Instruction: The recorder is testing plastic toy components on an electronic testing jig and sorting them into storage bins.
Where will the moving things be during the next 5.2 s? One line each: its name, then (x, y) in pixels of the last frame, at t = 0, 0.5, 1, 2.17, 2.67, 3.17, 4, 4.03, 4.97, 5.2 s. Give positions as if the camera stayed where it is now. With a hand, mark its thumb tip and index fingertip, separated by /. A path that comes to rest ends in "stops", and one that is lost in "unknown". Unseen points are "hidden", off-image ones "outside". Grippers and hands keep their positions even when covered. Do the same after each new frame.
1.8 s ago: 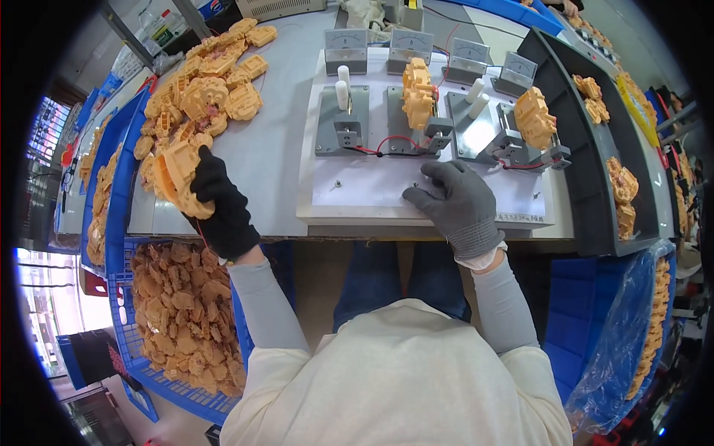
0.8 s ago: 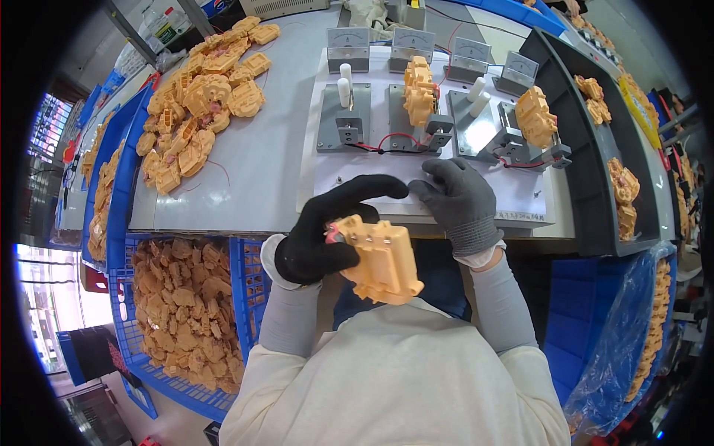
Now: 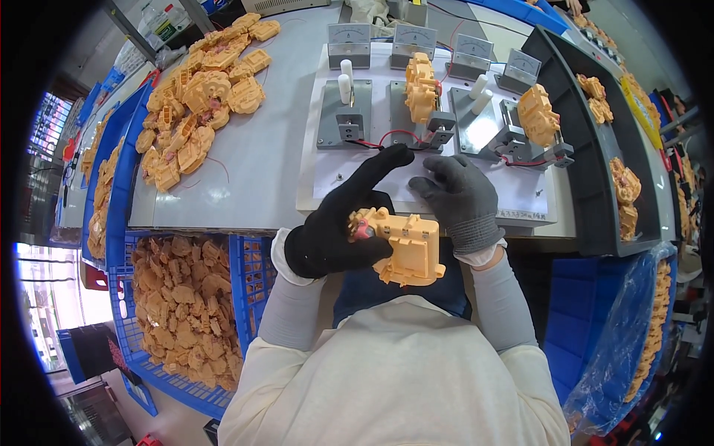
orange plastic toy gearbox: (399, 245) (411, 225) (435, 163) (460, 173) (553, 211) (461, 176) (386, 3) (411, 6) (420, 26) (426, 60)
orange plastic toy gearbox: (421, 88) (421, 88) (421, 84) outside (109, 170) hidden hidden hidden hidden hidden
left hand: (387, 253)/(399, 151) (397, 235)/(388, 139) (447, 88)/(425, 43) unknown
right hand: (419, 186)/(431, 166) (445, 232)/(437, 179) (441, 183)/(448, 125) (478, 182)/(472, 139) (568, 225)/(583, 199) (496, 178)/(476, 140) (430, 154)/(442, 129) (426, 158)/(436, 134) (422, 166)/(432, 140) (419, 169)/(429, 140)

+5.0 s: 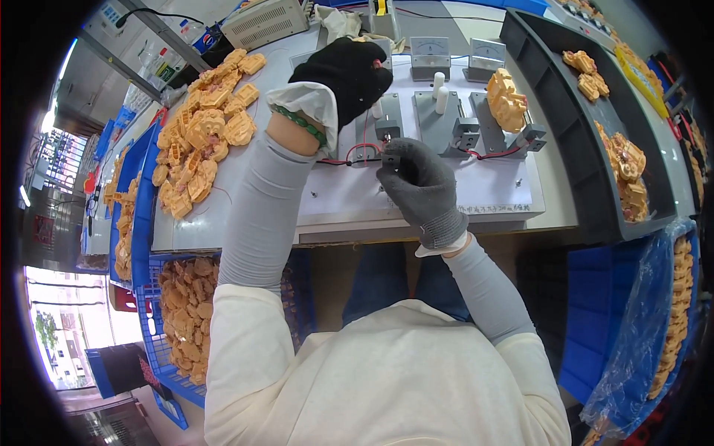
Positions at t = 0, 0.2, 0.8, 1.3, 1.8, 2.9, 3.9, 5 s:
orange plastic toy gearbox: (359, 41) (374, 72) (373, 99) stops
orange plastic toy gearbox: (202, 180) (202, 180) (202, 180) (202, 180) (213, 171) (238, 179) (211, 197) (179, 221)
left hand: (392, 76)/(378, 60) (395, 102)/(396, 84) (392, 207)/(382, 184) (376, 205)/(366, 190) (229, 183)/(207, 176) (251, 189)/(226, 175) (191, 202)/(184, 196) (172, 236)/(191, 202)
right hand: (384, 174)/(388, 149) (381, 178)/(386, 149) (404, 195)/(395, 181) (409, 185)/(400, 172) (395, 192)/(388, 180) (515, 201)/(523, 181) (379, 227)/(370, 216) (381, 232)/(374, 219)

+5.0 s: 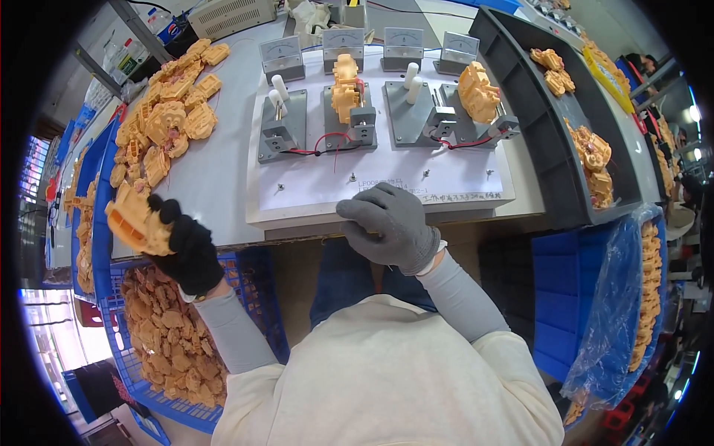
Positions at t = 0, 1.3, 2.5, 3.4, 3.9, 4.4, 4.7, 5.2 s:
orange plastic toy gearbox: (479, 93) (479, 93) (488, 70) (583, 117) stops
orange plastic toy gearbox: (139, 221) (504, 250) (522, 197) (451, 36) (504, 53) (501, 72) (481, 91) (477, 92)
left hand: (133, 238)/(152, 199) (483, 261)/(496, 231) (508, 213)/(509, 180) (459, 73)/(450, 39) (505, 67)/(514, 57) (504, 82)/(499, 80) (492, 97)/(493, 86) (465, 94)/(460, 64)
right hand: (354, 223)/(347, 210) (512, 205)/(520, 186) (488, 85)/(490, 51) (515, 134)/(517, 115) (484, 146)/(497, 132) (486, 150)/(498, 135) (487, 149)/(500, 135) (485, 172)/(488, 147)

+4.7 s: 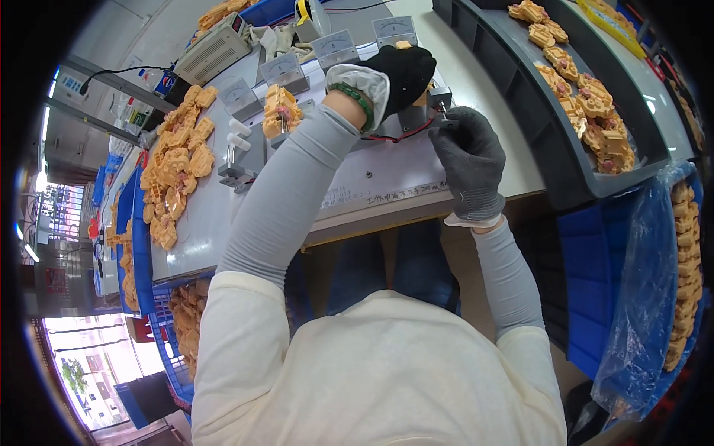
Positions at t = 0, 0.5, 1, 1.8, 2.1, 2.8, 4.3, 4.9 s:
left hand: (429, 74)/(431, 60) (327, 99)/(317, 70) (211, 208)/(199, 202) (218, 170)/(202, 156) (200, 180)/(184, 173) (382, 213)/(384, 194) (385, 215)/(386, 199) (384, 215)/(382, 202)
right hand: (434, 134)/(445, 113) (448, 158)/(446, 130) (414, 173)/(407, 166) (414, 181)/(409, 175) (476, 170)/(478, 157) (454, 154)/(451, 146) (465, 144)/(464, 128) (469, 141)/(468, 127)

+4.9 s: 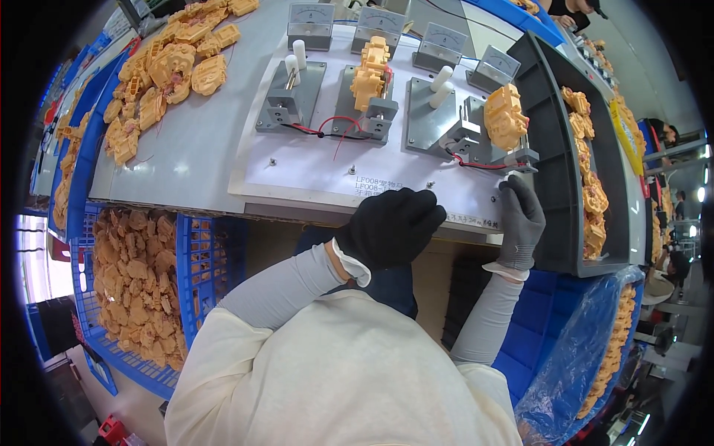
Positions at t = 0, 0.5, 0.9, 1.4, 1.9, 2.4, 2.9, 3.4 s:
left hand: (426, 226)/(435, 215) (429, 225)/(435, 214) (426, 228)/(435, 215) (362, 169)/(358, 167) (359, 175)/(356, 168) stops

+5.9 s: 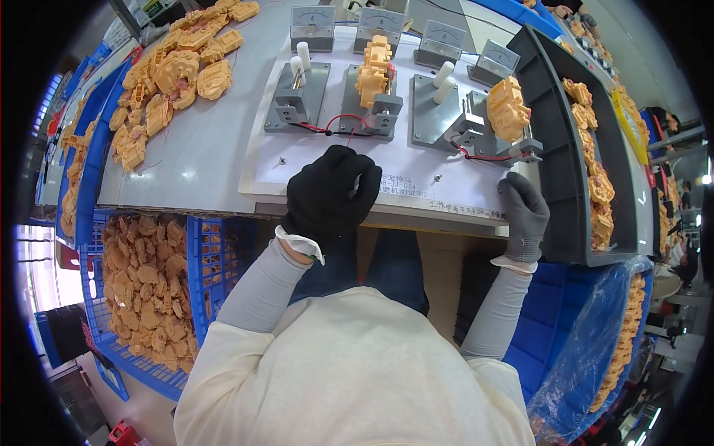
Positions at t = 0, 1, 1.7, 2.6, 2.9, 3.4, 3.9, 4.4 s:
orange plastic toy gearbox: (175, 70) (175, 70) (175, 70) (175, 70) (175, 70) (175, 70) (170, 61) (151, 82)
left hand: (366, 175)/(365, 170) (377, 172)/(368, 149) (405, 147)/(400, 131) (394, 142)/(393, 111) (381, 181)/(378, 150) (314, 159)/(309, 132) (202, 78)/(188, 49) (135, 97)/(143, 83)
right hand: (504, 187)/(508, 177) (509, 185)/(512, 175) (355, 84)/(380, 48) (604, 164)/(616, 146) (503, 195)/(500, 183) (514, 186)/(509, 184) (519, 183)/(514, 176) (520, 190)/(525, 178)

